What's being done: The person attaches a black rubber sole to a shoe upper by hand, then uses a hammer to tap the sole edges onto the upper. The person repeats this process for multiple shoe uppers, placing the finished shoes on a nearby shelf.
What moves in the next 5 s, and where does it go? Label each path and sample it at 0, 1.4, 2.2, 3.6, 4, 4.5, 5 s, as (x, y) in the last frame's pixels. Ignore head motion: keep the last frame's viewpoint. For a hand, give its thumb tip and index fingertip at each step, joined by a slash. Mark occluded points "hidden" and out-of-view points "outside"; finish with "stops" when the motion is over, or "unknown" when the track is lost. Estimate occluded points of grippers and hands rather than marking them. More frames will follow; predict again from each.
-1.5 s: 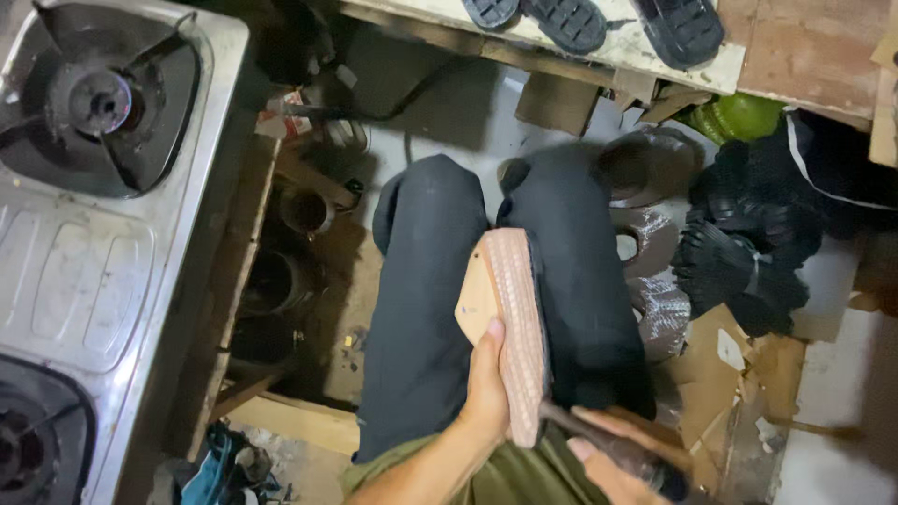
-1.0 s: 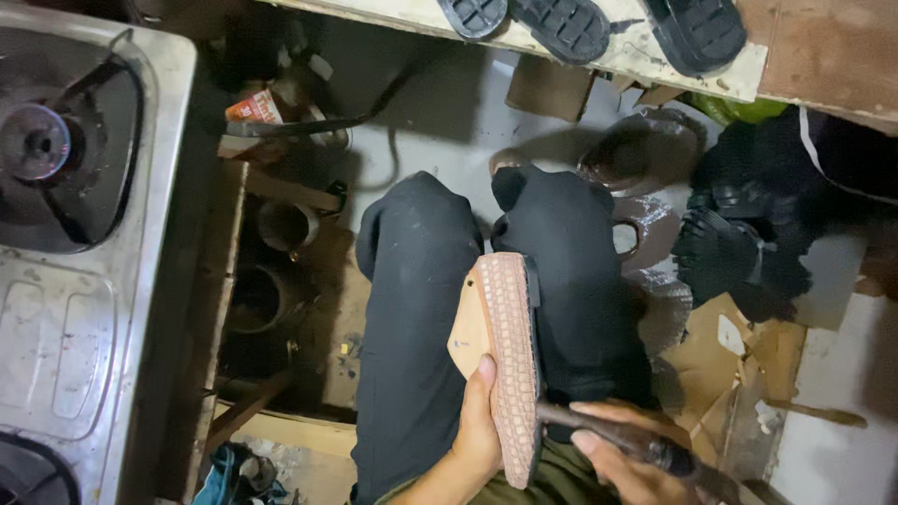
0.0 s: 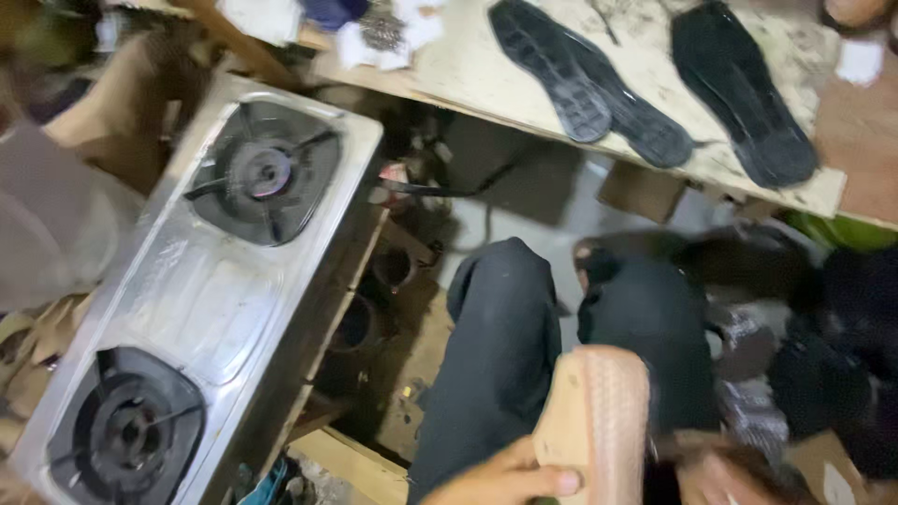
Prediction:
woven tan shoe on a last with black sole: (595, 432) (572, 438) (569, 452) (573, 423) outside outside (563, 430)
cobbler's hammer with white-wrapped handle: (723, 456) (736, 464) outside (745, 499) outside outside outside
left hand: (565, 464)/(587, 412) (597, 377)/(605, 369) (591, 384)/(596, 376) (583, 443)/(587, 386) outside outside (544, 428)/(590, 438)
right hand: (679, 414)/(680, 432) (681, 441)/(655, 423) outside/(652, 492) (669, 481)/(649, 452) outside outside/(612, 468) outside/(651, 480)

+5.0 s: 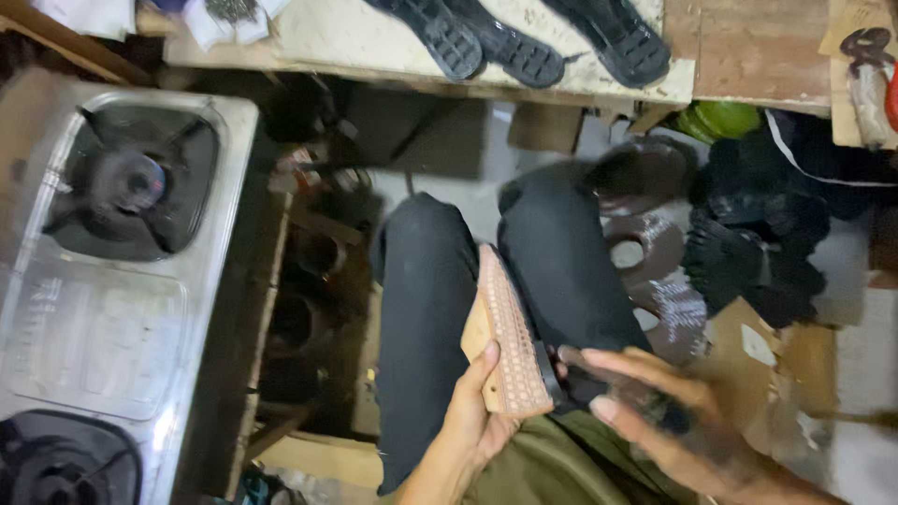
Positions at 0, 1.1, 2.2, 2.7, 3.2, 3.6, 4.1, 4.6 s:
woven tan shoe on a last with black sole: (508, 341) (517, 346) (505, 260) (505, 264) (507, 260) (502, 248) (505, 247) (514, 251)
cobbler's hammer with white-wrapped handle: (648, 407) (649, 378) (678, 412) (584, 326) (599, 289) (767, 230) (749, 373) (723, 339)
left hand: (491, 343)/(533, 341) (504, 367)/(518, 347) (445, 289)/(438, 257) (449, 294)/(439, 261) (461, 298)/(442, 250) (457, 302)/(433, 240) (462, 302)/(434, 238) (483, 257)/(482, 216)
right hand: (597, 404)/(589, 356) (594, 385)/(579, 386) (614, 366)/(621, 299) (571, 342)/(577, 291) (575, 331)/(570, 315) (609, 330)/(607, 309) (611, 365)/(598, 317) (667, 343)/(673, 279)

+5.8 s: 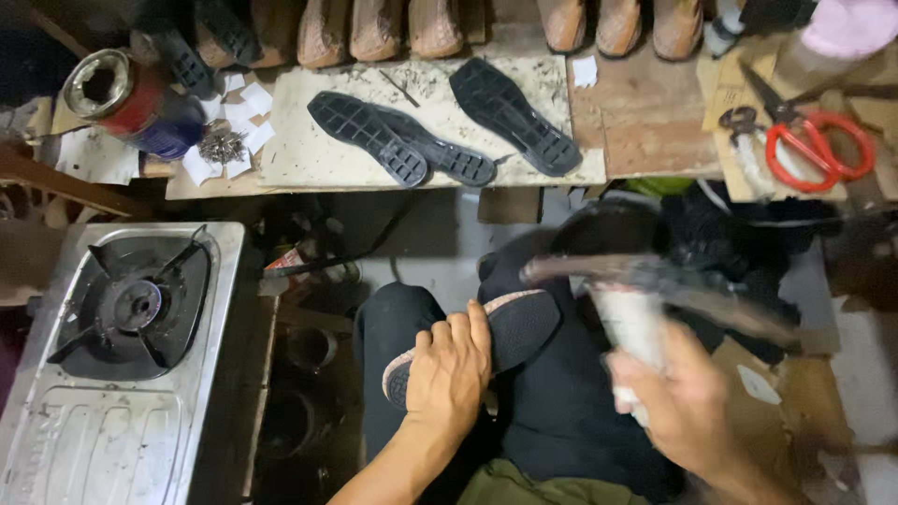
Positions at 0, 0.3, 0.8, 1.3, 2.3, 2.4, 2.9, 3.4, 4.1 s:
woven tan shoe on a last with black sole: (484, 344) (482, 344) (487, 318) (478, 313) (490, 316) (489, 315) (488, 325) (482, 321) (448, 319)
cobbler's hammer with white-wrapped handle: (631, 311) (611, 307) (743, 386) (581, 363) (566, 384) (566, 371) (729, 395) (618, 337) (625, 318)
left hand: (467, 345)/(467, 301) (463, 351)/(470, 295) (475, 350)/(477, 276) (468, 347)/(471, 271) (474, 353)/(477, 272) (472, 356)/(477, 274) (474, 360)/(488, 280) (468, 362)/(478, 280) (405, 363)/(371, 304)
right hand: (609, 360)/(603, 333) (608, 353)/(609, 356) (655, 390)/(655, 349) (575, 402)/(584, 384) (560, 414)/(562, 381) (559, 421)/(561, 394) (647, 398)/(641, 357) (604, 385)/(599, 367) (608, 359)/(608, 348)

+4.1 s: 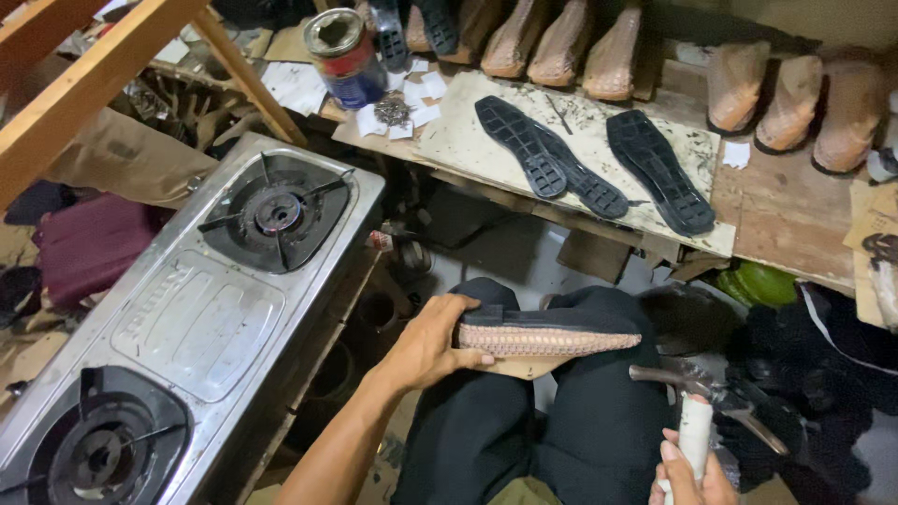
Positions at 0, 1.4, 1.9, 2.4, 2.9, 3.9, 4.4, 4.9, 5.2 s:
woven tan shoe on a last with black sole: (540, 341) (553, 338) (539, 457) (545, 455) (545, 463) (540, 468) (539, 469) (541, 463) (544, 461)
cobbler's hammer with white-wrapped handle: (696, 414) (593, 398) (679, 477) (660, 485) (676, 493) outside outside (678, 484) (669, 460)
left hand: (487, 364)/(473, 300) (511, 370)/(496, 311) (554, 382)/(558, 364) (563, 391)/(565, 384) (564, 403)/(566, 393) (559, 400)/(560, 391) (564, 398)/(568, 392) (559, 391)/(565, 392) (569, 401)/(562, 396)
right hand: (666, 447)/(667, 437) (570, 423)/(587, 406) (646, 459)/(623, 435) (622, 472)/(609, 483) (630, 484)/outside (618, 500)/outside outside/(588, 496) (635, 466)/outside (609, 449)/outside

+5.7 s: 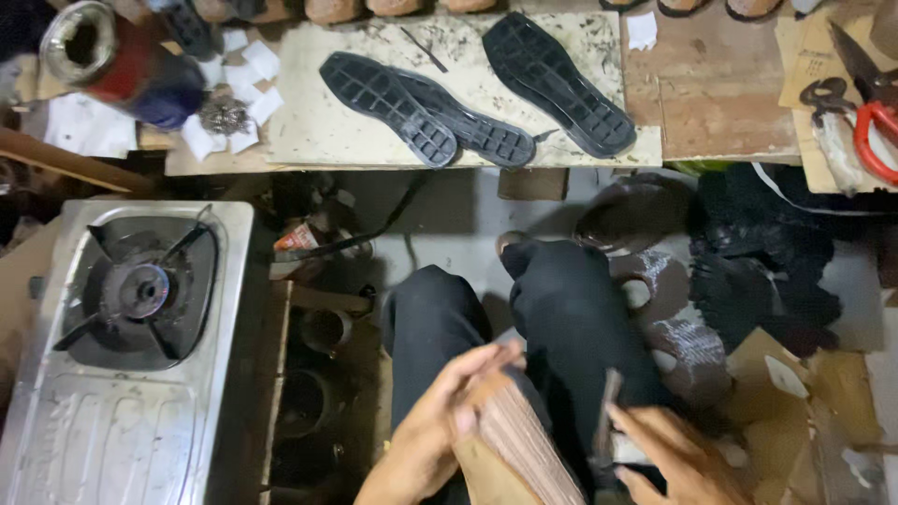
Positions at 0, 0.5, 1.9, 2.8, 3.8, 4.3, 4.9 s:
woven tan shoe on a last with black sole: (516, 442) outside (529, 447) (538, 438) (514, 333) (509, 336) (505, 334)
cobbler's hammer with white-wrapped handle: (617, 438) (645, 461) (625, 430) (652, 381) (631, 464) (592, 370) (683, 417)
left hand: (464, 410)/(490, 357) outside (502, 341)/(514, 337) (532, 336)/(535, 341) (468, 387)/(436, 324) (467, 391)/(439, 330) (476, 339)/(475, 304)
right hand: (629, 470)/(614, 403) outside/(556, 498) (663, 467)/(647, 413) (597, 394)/(591, 400) (642, 492)/(636, 421) (551, 378)/(550, 332) (650, 393)/(649, 352)

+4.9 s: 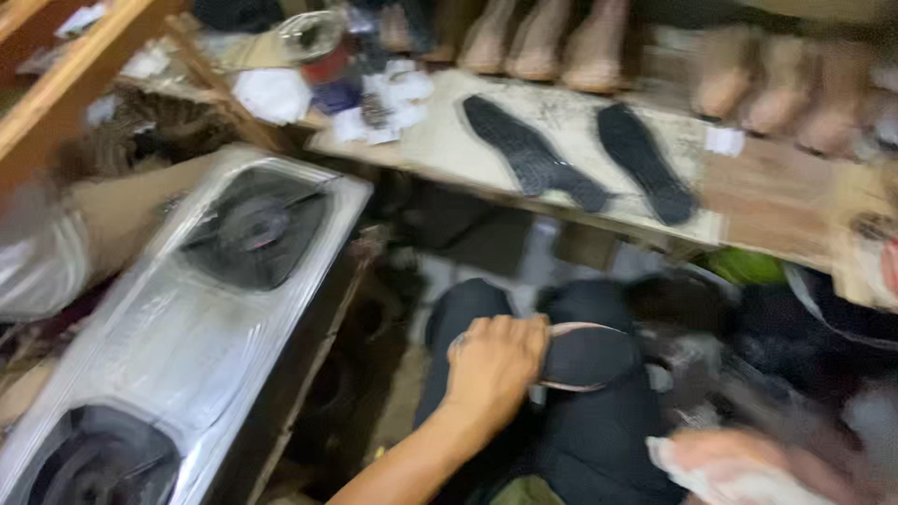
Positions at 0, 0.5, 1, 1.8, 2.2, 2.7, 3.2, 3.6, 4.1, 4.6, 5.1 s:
woven tan shoe on a last with black sole: (554, 356) (546, 364) (566, 376) (562, 380) (556, 383) (563, 386) (565, 381) (558, 382) (555, 383) (567, 377) (526, 423)
cobbler's hammer with white-wrapped handle: (702, 470) (687, 410) (668, 429) outside (779, 494) (688, 425) (794, 464) (671, 429) (707, 446) (742, 302) (754, 226)
left hand: (528, 354)/(534, 324) (561, 400)/(534, 315) (546, 431)/(541, 337) (587, 424)/(588, 346) (583, 424)/(586, 344) (586, 424)/(598, 349) (585, 424)/(599, 349) (587, 422)/(598, 346) (585, 423)/(580, 344) (579, 413)/(565, 334) (537, 434)/(532, 371)
right hand: (676, 439)/(680, 406) (664, 430)/(677, 406) (641, 447)/(652, 417) outside/(760, 504) (693, 474)/(689, 441) (699, 470)/(697, 439) (743, 473)/(737, 448) (678, 466)/(696, 434) (681, 482)/(679, 448) (733, 346)/(757, 309) (745, 275)/(766, 235)

